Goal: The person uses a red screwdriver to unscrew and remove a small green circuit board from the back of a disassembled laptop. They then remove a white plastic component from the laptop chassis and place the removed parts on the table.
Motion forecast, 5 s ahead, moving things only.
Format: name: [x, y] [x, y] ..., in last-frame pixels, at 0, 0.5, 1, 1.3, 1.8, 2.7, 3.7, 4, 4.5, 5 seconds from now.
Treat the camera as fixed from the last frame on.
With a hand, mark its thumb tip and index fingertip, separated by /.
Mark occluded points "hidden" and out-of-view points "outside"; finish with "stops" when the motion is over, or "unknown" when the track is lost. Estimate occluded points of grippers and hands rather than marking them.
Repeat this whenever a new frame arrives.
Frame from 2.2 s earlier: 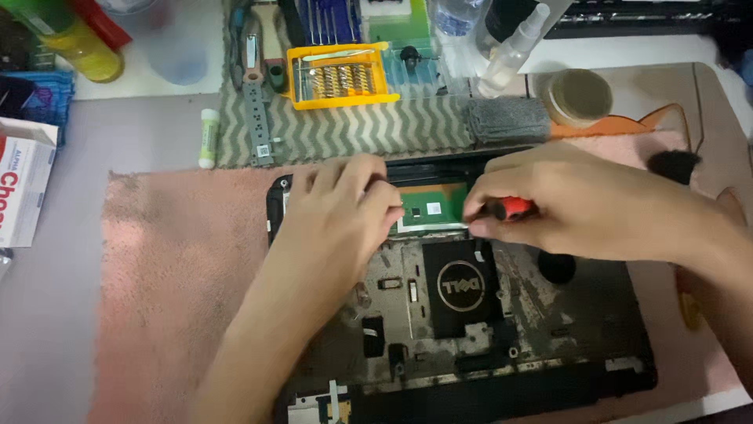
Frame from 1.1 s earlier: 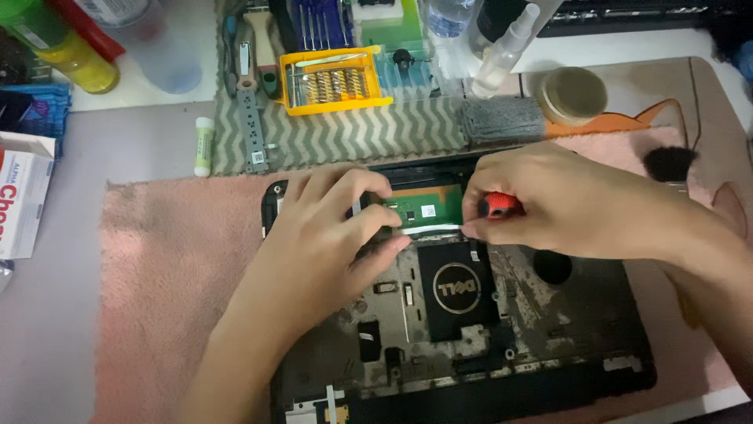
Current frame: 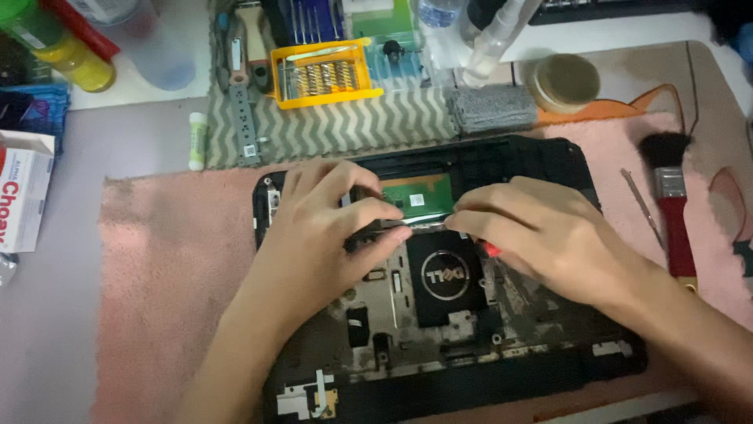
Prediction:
red screwdriver: [491, 249] [499, 242] [503, 233] [493, 248] [474, 243] [497, 227] [565, 207] [545, 219] [576, 210] [576, 183]
thin silver-white strip bracket: [425, 219] [429, 216] [433, 226] [439, 231] [427, 220] [434, 228] [437, 198] [424, 210] [403, 183] [232, 87]
left hand: [406, 233]/[392, 217] [407, 217]/[401, 214] [411, 242]/[396, 221] [414, 231]/[399, 223] [402, 221]/[389, 219] [404, 231]/[390, 225] [406, 218]/[404, 215] [423, 226]/[425, 197] [387, 188]/[373, 186] [227, 83]/[222, 82]
right hand: [480, 246]/[453, 222] [469, 248]/[443, 203] [490, 231]/[468, 223] [515, 241]/[471, 227] [500, 249]/[481, 240] [472, 234]/[486, 236] [505, 211]/[499, 206] [489, 223]/[488, 215] [499, 233]/[498, 209] [512, 179]/[515, 179]

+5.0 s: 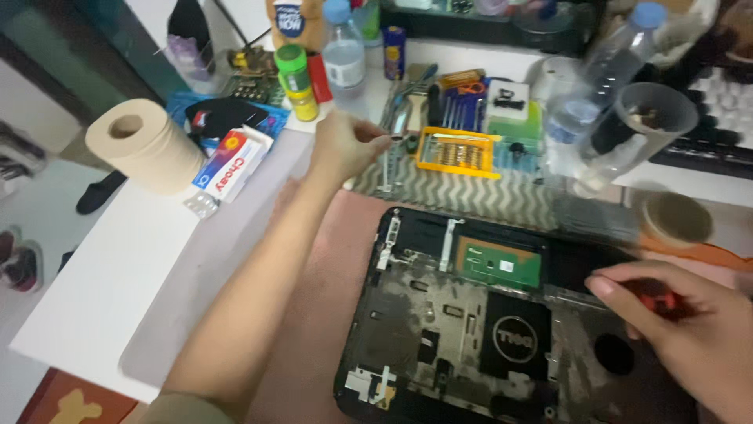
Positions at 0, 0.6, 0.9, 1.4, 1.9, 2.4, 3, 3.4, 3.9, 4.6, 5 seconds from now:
red screwdriver: [659, 302] [667, 293] [652, 294] [599, 277] [571, 265] [531, 274] [520, 269] [536, 272] [552, 267] [554, 274] [552, 275]
thin silver-white strip bracket: [391, 144] [383, 171] stops
left hand: [390, 140]/[386, 138] [405, 163]/[405, 146] [454, 254]/[458, 244] [469, 268]/[468, 263] [470, 269]/[467, 253] [456, 276]/[487, 232] [461, 279]/[490, 222] [473, 272]/[488, 231] [469, 268]/[474, 234] [472, 253]/[477, 231] [479, 268]/[485, 230]
right hand: [596, 279]/[599, 281] [625, 296]/[623, 264] [624, 299]/[616, 264] [551, 276]/[543, 265] [534, 293]/[534, 288] [563, 282]/[573, 282] [530, 289]/[551, 284] [536, 292]/[575, 292] [531, 290]/[534, 297] [528, 287]/[545, 292] [526, 289]/[544, 291]

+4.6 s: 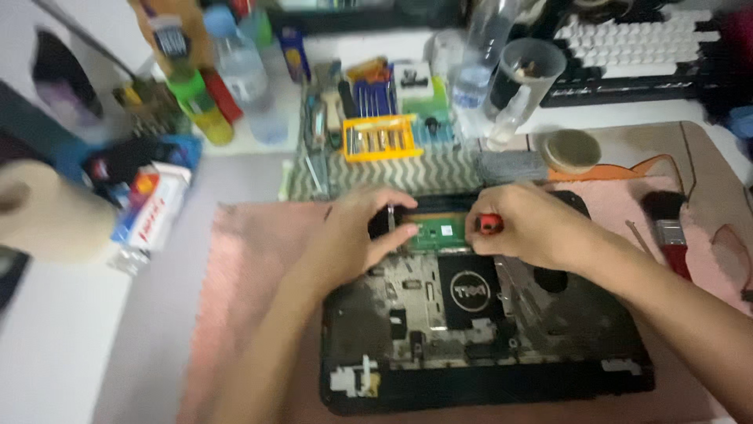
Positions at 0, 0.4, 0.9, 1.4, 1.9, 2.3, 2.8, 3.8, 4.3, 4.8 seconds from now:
red screwdriver: [489, 224] [488, 225] [488, 222] [477, 229] [477, 224] [469, 246] [453, 255] [468, 254] [455, 235] [486, 217]
left hand: [416, 225]/[415, 205] [426, 237]/[422, 202] [427, 240]/[421, 200] [426, 237]/[421, 201] [415, 226]/[417, 196] [404, 212]/[410, 188] [370, 205]/[401, 185] [378, 212]/[400, 185] [383, 204]/[402, 186] [435, 225]/[438, 209]
right hand: [472, 241]/[486, 241] [471, 244]/[486, 241] [475, 236]/[482, 234] [475, 240]/[476, 231] [457, 232]/[449, 234] [468, 245]/[430, 242] [471, 241]/[407, 248] [468, 243]/[434, 245] [493, 217]/[472, 240] [445, 232]/[443, 222]

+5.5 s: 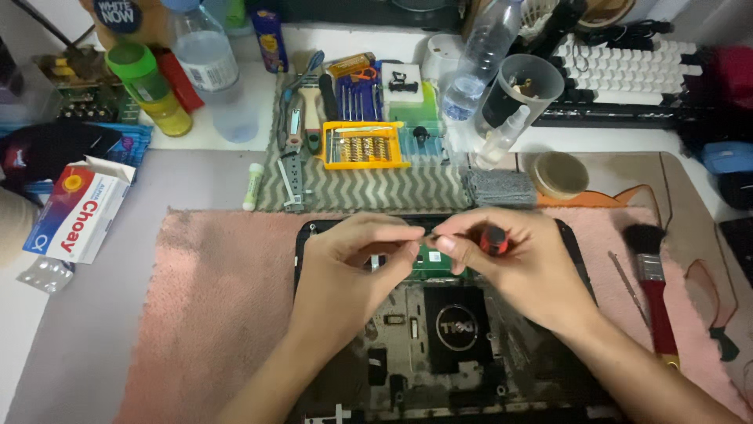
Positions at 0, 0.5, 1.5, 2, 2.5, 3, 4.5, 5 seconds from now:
red screwdriver: [494, 240] [488, 241] [422, 100] [410, 117] [473, 159] [436, 262] [413, 257] [522, 221]
green circuit board: [433, 259] [433, 259] [433, 259] [433, 259] [433, 259] [433, 259] [388, 219] [414, 217]
left hand: [415, 249]/[424, 233] [421, 254]/[425, 250] [372, 226]/[372, 215] [371, 228]/[376, 220] [373, 228]/[378, 222] [375, 227]/[379, 220] [368, 219]/[370, 222] [364, 207]/[369, 211]
right hand: [441, 246]/[436, 237] [433, 254]/[422, 243] [420, 110]/[440, 109] [410, 123]/[432, 120] [454, 183]/[442, 169] [409, 268]/[413, 260] [411, 235]/[405, 237] [472, 214]/[463, 193]

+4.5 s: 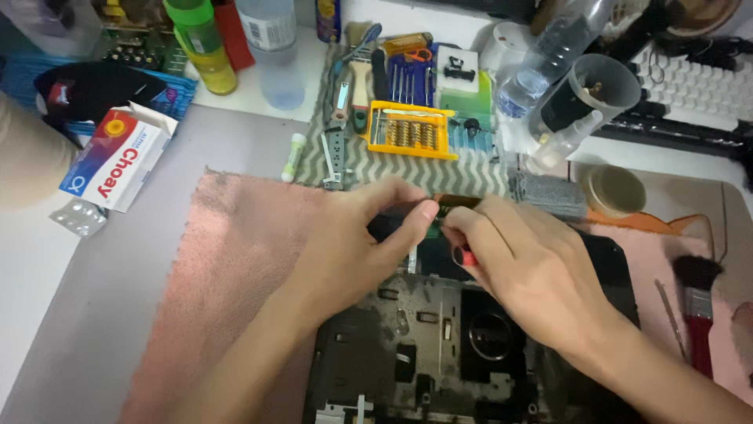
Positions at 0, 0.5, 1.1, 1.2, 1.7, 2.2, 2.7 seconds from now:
red screwdriver: [465, 256] [593, 236] [589, 243] [586, 249] [541, 197] [502, 153] [459, 163]
green circuit board: [449, 212] [476, 216] [482, 227] [479, 233] [469, 213] [412, 155] [387, 175]
left hand: [427, 209]/[425, 212] [425, 196]/[427, 200] [451, 224]/[437, 223] [450, 221]/[420, 231] [436, 216]/[433, 205] [302, 145]/[305, 127] [341, 197]/[342, 147]
right hand: [466, 233]/[459, 233] [537, 220]/[526, 196] [532, 225]/[519, 232] [528, 230]/[515, 236] [542, 194]/[504, 217] [451, 169]/[455, 157] [415, 190]/[422, 171]

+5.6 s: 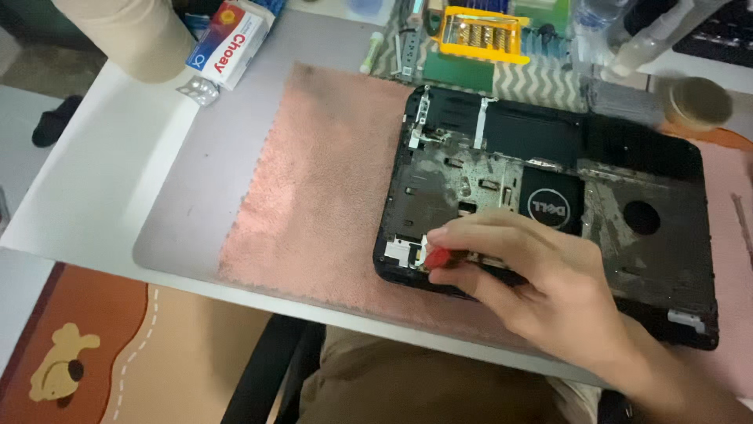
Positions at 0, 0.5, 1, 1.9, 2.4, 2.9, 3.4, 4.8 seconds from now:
red screwdriver: [438, 257] hidden hidden [421, 271] [424, 274] [427, 276] [431, 278] [549, 234]
right hand: [438, 276]/[434, 239] [420, 294]/[414, 253] [413, 280]/[402, 257] [433, 277]/[412, 255] [427, 303]/[414, 279] [426, 285]/[419, 267] [434, 277]/[411, 263] [555, 242]/[558, 199]

